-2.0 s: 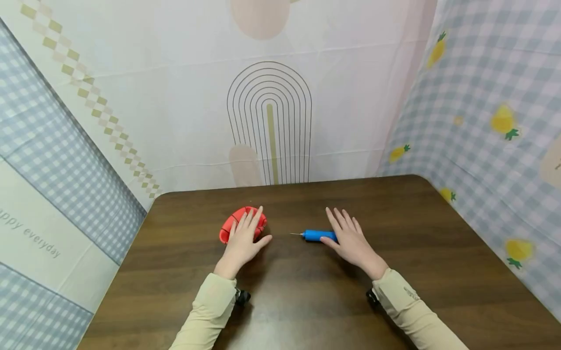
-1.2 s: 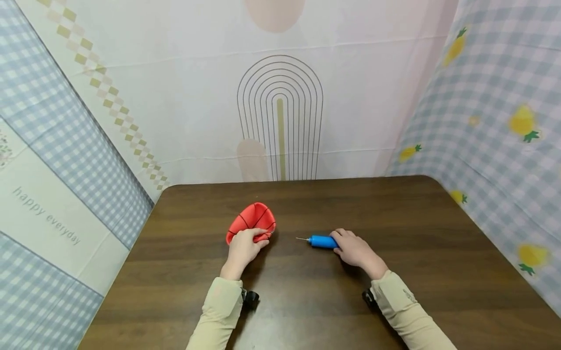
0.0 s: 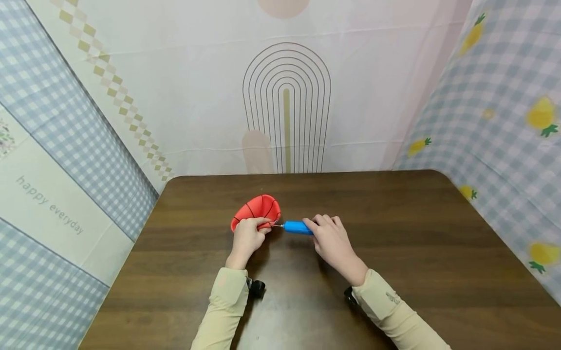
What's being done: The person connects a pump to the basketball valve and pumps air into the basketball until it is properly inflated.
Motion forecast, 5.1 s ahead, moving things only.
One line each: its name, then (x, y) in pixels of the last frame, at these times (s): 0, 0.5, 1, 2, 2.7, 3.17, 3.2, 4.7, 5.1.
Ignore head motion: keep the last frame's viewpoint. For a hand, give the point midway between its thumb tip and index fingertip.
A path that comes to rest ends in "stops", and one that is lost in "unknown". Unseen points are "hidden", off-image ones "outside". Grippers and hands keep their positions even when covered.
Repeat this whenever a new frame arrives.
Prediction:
blue hand pump with black plunger: (307, 228) (303, 228) (300, 224) (295, 223) (294, 223) (293, 224) (293, 224) (303, 225) (302, 225)
right hand: (309, 227) (309, 228) (301, 231) (289, 227) (287, 227) (285, 229) (285, 229) (302, 230) (300, 230)

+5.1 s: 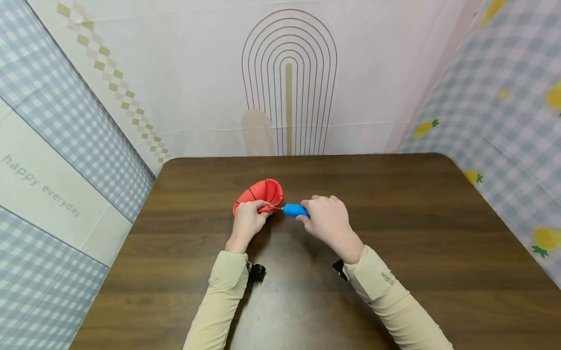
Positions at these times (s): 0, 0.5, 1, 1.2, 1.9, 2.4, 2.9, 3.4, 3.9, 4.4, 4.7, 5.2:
deflated red basketball: (260, 195) (264, 196) (264, 197) (265, 197) (263, 200) (262, 200) (264, 199) (265, 206) (252, 207) (251, 214) (242, 215) (245, 215)
blue hand pump with black plunger: (305, 211) (305, 211) (305, 212) (304, 212) (299, 210) (296, 211) (304, 214) (312, 220) (302, 215) (302, 212) (293, 206) (296, 207)
left hand: (274, 207) (275, 209) (276, 210) (277, 210) (277, 215) (275, 217) (282, 213) (314, 220) (302, 212) (311, 212) (303, 204) (306, 205)
right hand: (303, 216) (305, 216) (305, 217) (304, 218) (295, 214) (291, 215) (298, 221) (311, 220) (309, 209) (317, 202) (342, 188) (339, 190)

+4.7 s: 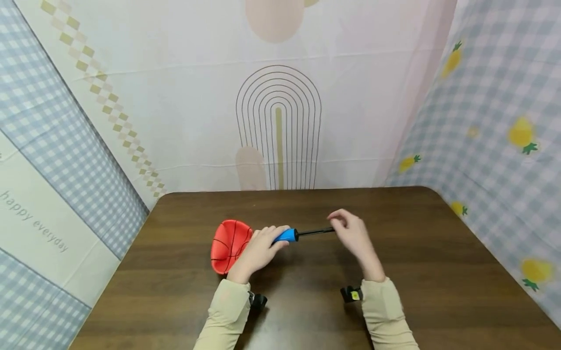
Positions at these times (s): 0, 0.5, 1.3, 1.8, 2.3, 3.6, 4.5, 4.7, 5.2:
right hand: (330, 220) (327, 221) (306, 237) (338, 222) (318, 228) (335, 213) (303, 227) (309, 223) (335, 208)

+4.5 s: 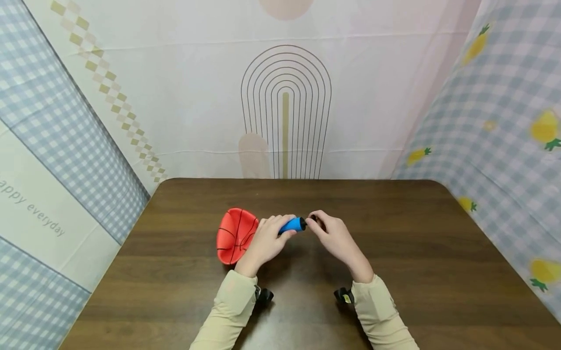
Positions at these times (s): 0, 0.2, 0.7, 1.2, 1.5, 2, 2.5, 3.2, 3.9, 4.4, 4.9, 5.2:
right hand: (308, 220) (315, 216) (343, 202) (310, 218) (311, 219) (350, 209) (325, 220) (317, 220) (346, 206) (312, 217) (323, 215) (350, 207)

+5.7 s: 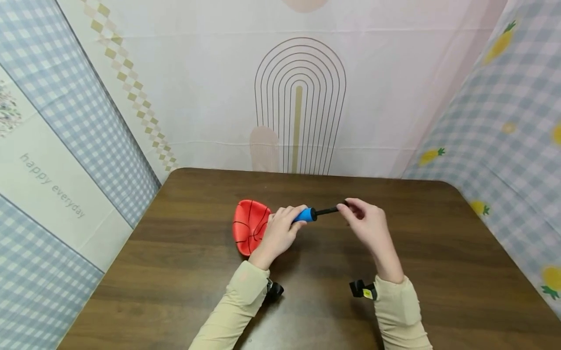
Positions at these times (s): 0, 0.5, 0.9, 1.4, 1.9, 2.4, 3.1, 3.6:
blue hand pump with black plunger: (299, 215) (300, 218) (297, 211) (300, 213) (302, 214) (296, 209) (303, 206) (298, 201)
left hand: (310, 216) (309, 218) (308, 212) (311, 212) (312, 213) (306, 209) (312, 205) (308, 201)
right hand: (342, 204) (324, 216) (356, 202) (354, 202) (325, 211) (348, 199) (335, 198) (347, 192)

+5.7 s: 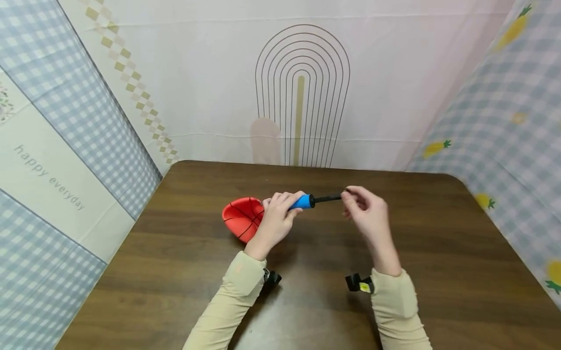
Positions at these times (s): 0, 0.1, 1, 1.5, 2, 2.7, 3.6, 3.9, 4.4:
blue hand pump with black plunger: (296, 202) (298, 204) (293, 202) (299, 206) (300, 205) (304, 210) (291, 210) (298, 217) (297, 217)
left hand: (307, 202) (308, 203) (305, 200) (310, 206) (309, 204) (314, 210) (301, 209) (308, 216) (306, 216)
right hand: (337, 194) (329, 197) (325, 196) (323, 204) (362, 194) (329, 207) (364, 207) (346, 215) (331, 222)

